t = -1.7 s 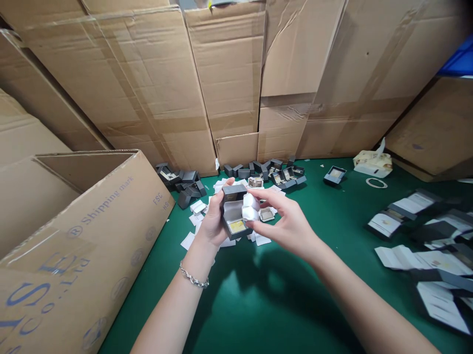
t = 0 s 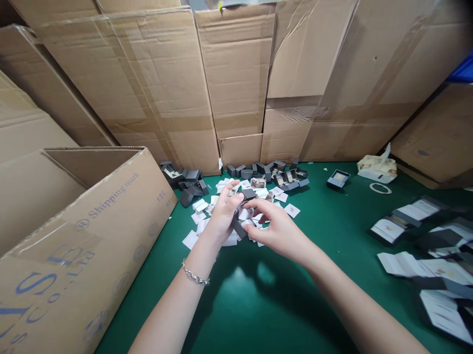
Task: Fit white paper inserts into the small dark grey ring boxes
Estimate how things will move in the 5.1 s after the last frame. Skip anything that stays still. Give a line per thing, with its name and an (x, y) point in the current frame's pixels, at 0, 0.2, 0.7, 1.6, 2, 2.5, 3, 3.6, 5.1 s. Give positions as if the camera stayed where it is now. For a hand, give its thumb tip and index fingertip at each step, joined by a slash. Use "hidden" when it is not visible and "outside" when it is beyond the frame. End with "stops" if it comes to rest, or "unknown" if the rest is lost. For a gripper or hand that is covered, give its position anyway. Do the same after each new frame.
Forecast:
dark grey ring box: (242, 213) (242, 213) (243, 208) (245, 208) (235, 206) (249, 192) (244, 193) (246, 199) (241, 201)
folded white paper insert: (245, 216) (245, 216) (247, 216) (248, 219) (233, 218) (250, 199) (250, 202) (253, 208) (247, 208)
flat white paper lid insert: (292, 210) (292, 210) (292, 210) (292, 210) (292, 210) (292, 210) (292, 210) (292, 210) (268, 191)
left hand: (244, 192)/(239, 181) (244, 192)/(238, 180) (244, 194)/(236, 179) (244, 195)/(236, 177) (226, 188)/(230, 174) (248, 195)/(250, 191) (247, 197)/(247, 192) (254, 202)/(251, 197) (247, 198)/(249, 196)
right hand: (249, 225)/(240, 212) (248, 225)/(240, 214) (244, 219)/(239, 218) (241, 221)/(236, 219) (239, 229)/(230, 215) (262, 209)/(246, 202) (266, 202)/(263, 198) (254, 209)/(267, 219) (273, 191)/(267, 181)

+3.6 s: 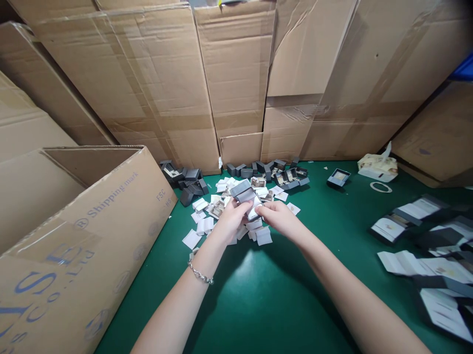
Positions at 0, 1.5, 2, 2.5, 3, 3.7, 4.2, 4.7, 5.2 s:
dark grey ring box: (245, 199) (240, 200) (252, 204) (257, 209) (257, 207) (260, 210) (265, 212) stops
folded white paper insert: (253, 207) (246, 207) (254, 208) (259, 217) (260, 216) (263, 218) (267, 223) stops
flat white paper lid insert: (294, 208) (268, 190) (264, 195) (256, 206) (254, 206) (257, 205) (261, 207) (264, 203) (263, 203)
left hand: (253, 201)/(250, 196) (247, 197)/(249, 196) (261, 205)/(255, 196) (265, 211)/(258, 199) (266, 211)/(257, 197) (270, 214)/(262, 196) (273, 221)/(264, 200) (276, 216)/(268, 197) (270, 215)/(268, 196)
right hand: (254, 209)/(267, 219) (273, 190)/(267, 180) (267, 195)/(262, 191) (264, 207)/(257, 207) (262, 206)/(254, 207) (265, 200)/(263, 200) (269, 199)/(267, 190) (268, 196)/(267, 189) (268, 205)/(280, 216)

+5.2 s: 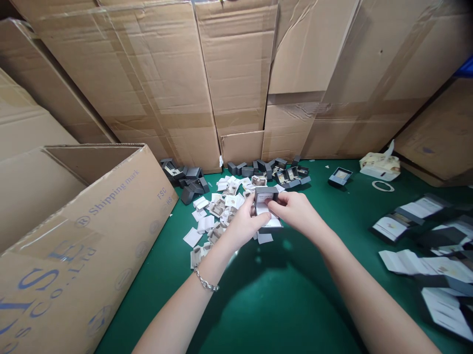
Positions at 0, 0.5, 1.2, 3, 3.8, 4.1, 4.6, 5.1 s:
dark grey ring box: (267, 208) (264, 205) (266, 209) hidden (373, 226) stops
folded white paper insert: (271, 221) (268, 217) (268, 222) hidden (376, 235) stops
flat white paper lid insert: (264, 202) (260, 197) (264, 203) hidden (369, 224) stops
dark grey ring box: (188, 195) (188, 195) (188, 195) (188, 195) (200, 178) (238, 183) (253, 190) (260, 196)
flat white paper lid insert: hidden hidden hidden (276, 189) (277, 190) (277, 185) (261, 191) (260, 190)
left hand: (271, 213)/(269, 195) (262, 205)/(261, 191) (260, 203)/(262, 196) (193, 198)/(179, 189) (200, 178)/(191, 172) (227, 184)/(227, 177) (241, 189)/(254, 192) (250, 194)/(248, 184)

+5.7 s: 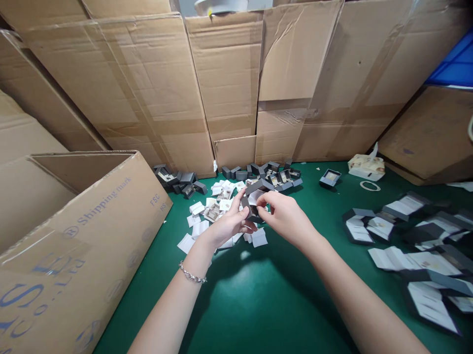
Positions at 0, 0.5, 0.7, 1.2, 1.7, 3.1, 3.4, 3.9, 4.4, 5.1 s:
dark grey ring box: (255, 199) (257, 201) (257, 200) (255, 199) (250, 195) (250, 207) (249, 210) (247, 209) (248, 211) (247, 213)
flat white paper lid insert: (254, 198) (255, 201) (254, 201) (253, 199) (247, 193) (250, 207) (249, 209) (246, 208) hidden hidden
left hand: (251, 205)/(245, 188) (251, 209)/(247, 190) (250, 209)/(248, 190) (250, 207)/(243, 187) (243, 199)/(239, 185) (251, 213)/(251, 203) stops
right hand: (261, 207)/(259, 211) (259, 209)/(257, 214) (258, 209)/(256, 215) (261, 213)/(250, 216) (266, 200)/(259, 204) (258, 214)/(249, 206) (258, 217)/(252, 205) (254, 212)/(248, 212) (251, 207)/(245, 213) (252, 208)/(246, 212)

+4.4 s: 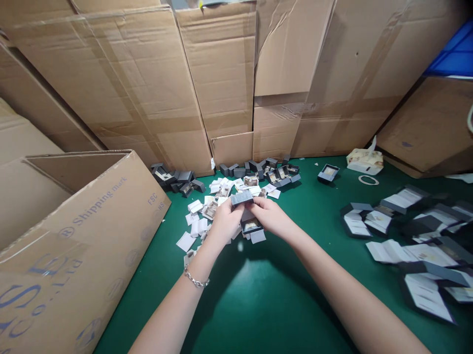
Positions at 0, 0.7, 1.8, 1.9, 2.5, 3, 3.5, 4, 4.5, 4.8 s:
dark grey ring box: (245, 208) (242, 210) (239, 212) (240, 210) (279, 199) (285, 202) (286, 193) stops
folded white paper insert: hidden hidden hidden hidden (249, 222) (249, 222) (244, 203) (245, 195) (252, 196) (249, 197)
left hand: (243, 201)/(246, 200) (242, 203)/(246, 200) (249, 204)/(244, 190) (249, 203)/(242, 187) (247, 222)/(247, 220) (247, 225)/(246, 222) (244, 203)/(242, 200) (246, 197)/(243, 194) (247, 197)/(248, 193) (240, 194)/(247, 193)
right hand: (248, 204)/(242, 210) (249, 205)/(243, 209) (248, 215)/(237, 205) (248, 213)/(238, 202) (285, 205)/(282, 200) (289, 209)/(290, 204) (291, 202)/(297, 203) (256, 204)/(248, 184) (256, 206)/(252, 190) (253, 206)/(249, 187)

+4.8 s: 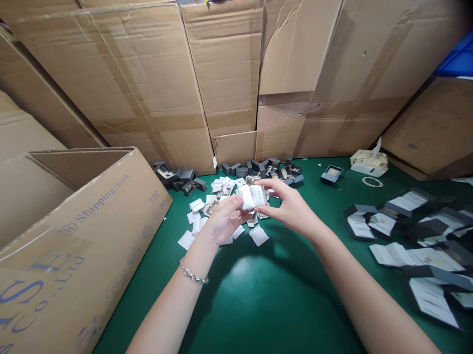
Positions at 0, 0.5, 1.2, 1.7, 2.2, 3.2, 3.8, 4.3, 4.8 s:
folded white paper insert: (253, 197) (247, 202) (243, 210) (242, 209) (242, 207) (248, 210) (248, 212) (248, 200) (250, 200)
left hand: (243, 193)/(250, 193) (247, 201)/(254, 194) (242, 205)/(250, 200) (236, 211)/(248, 198) (242, 203)/(251, 200) (229, 199)/(253, 201) (243, 213)/(255, 204) (251, 212)/(248, 189) (254, 214)/(251, 187)
right hand: (257, 206)/(253, 186) (254, 212)/(247, 189) (253, 216)/(243, 195) (252, 219)/(242, 197) (254, 216)/(243, 195) (251, 220)/(241, 202) (251, 221)/(240, 203) (250, 214)/(245, 190) (255, 210)/(247, 192)

